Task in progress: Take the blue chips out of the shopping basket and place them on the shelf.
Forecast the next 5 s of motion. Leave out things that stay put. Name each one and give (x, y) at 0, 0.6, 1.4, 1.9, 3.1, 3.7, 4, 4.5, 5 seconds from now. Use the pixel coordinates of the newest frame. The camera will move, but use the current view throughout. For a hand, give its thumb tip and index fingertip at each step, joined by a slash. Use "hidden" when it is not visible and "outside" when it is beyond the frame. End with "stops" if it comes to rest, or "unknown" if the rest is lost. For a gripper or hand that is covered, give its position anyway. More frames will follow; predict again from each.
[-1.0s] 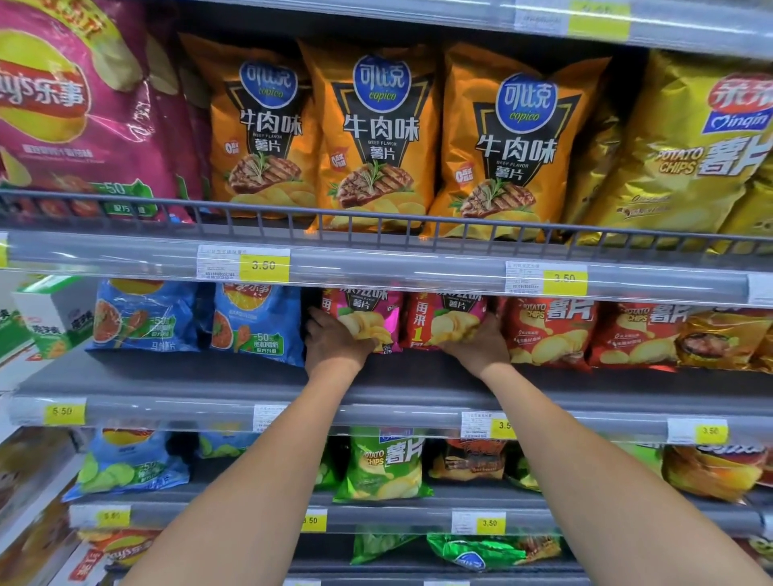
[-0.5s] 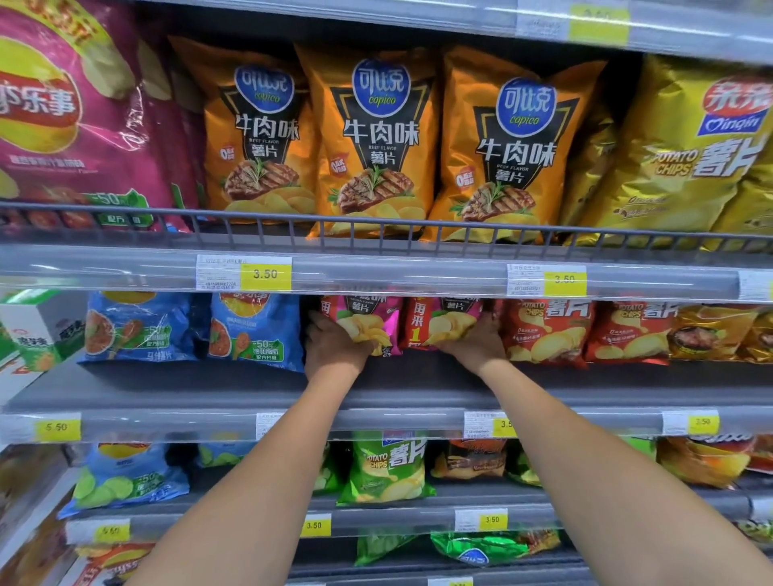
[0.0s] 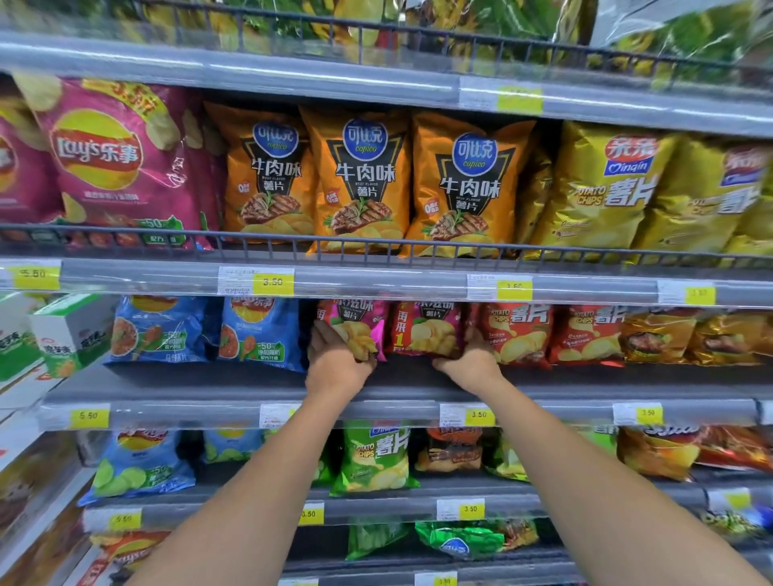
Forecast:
blue Lay's chip bag: (158, 327) (158, 327) (158, 327) (158, 327) (179, 326) (180, 326) (184, 327) (184, 327) (174, 326)
left hand: (375, 359)/(319, 321) (354, 469)/(328, 384) (184, 426)/(159, 359) (160, 361)/(107, 316) (192, 350)/(132, 300) (170, 351)/(134, 333) (173, 346)/(139, 332) (170, 349)/(136, 335) (161, 340)/(118, 303)
right hand: (429, 360)/(466, 339) (421, 453)/(445, 380) (257, 406)/(291, 342) (242, 363)/(274, 374) (259, 341)/(301, 317) (246, 343)/(291, 316) (248, 340)/(289, 314) (248, 334)/(293, 314) (239, 339)/(290, 322)

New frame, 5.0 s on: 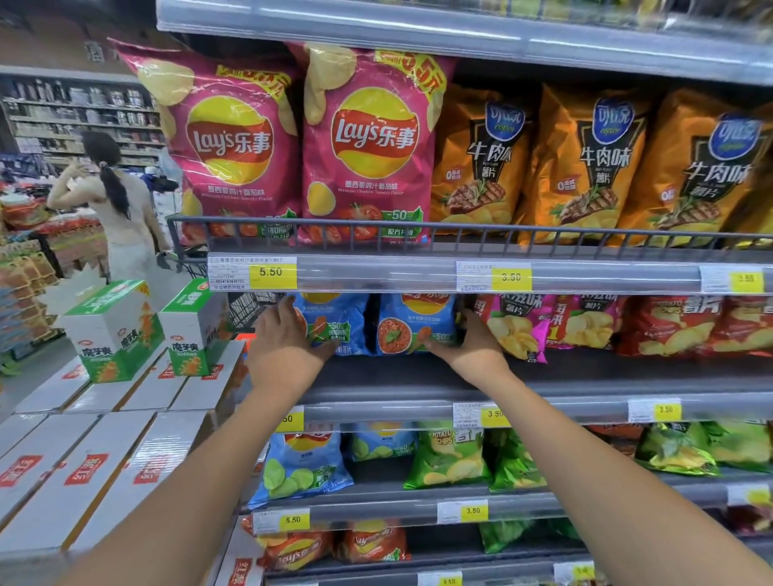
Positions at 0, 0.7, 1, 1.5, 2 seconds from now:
left hand: (338, 338)/(287, 300) (496, 332)/(491, 314) (501, 332)/(469, 310) (500, 335)/(479, 317) (526, 351)/(512, 319)
right hand: (420, 336)/(449, 316) (526, 341)/(542, 329) (526, 338)/(536, 320) (522, 334)/(529, 312) (548, 343)/(546, 327)

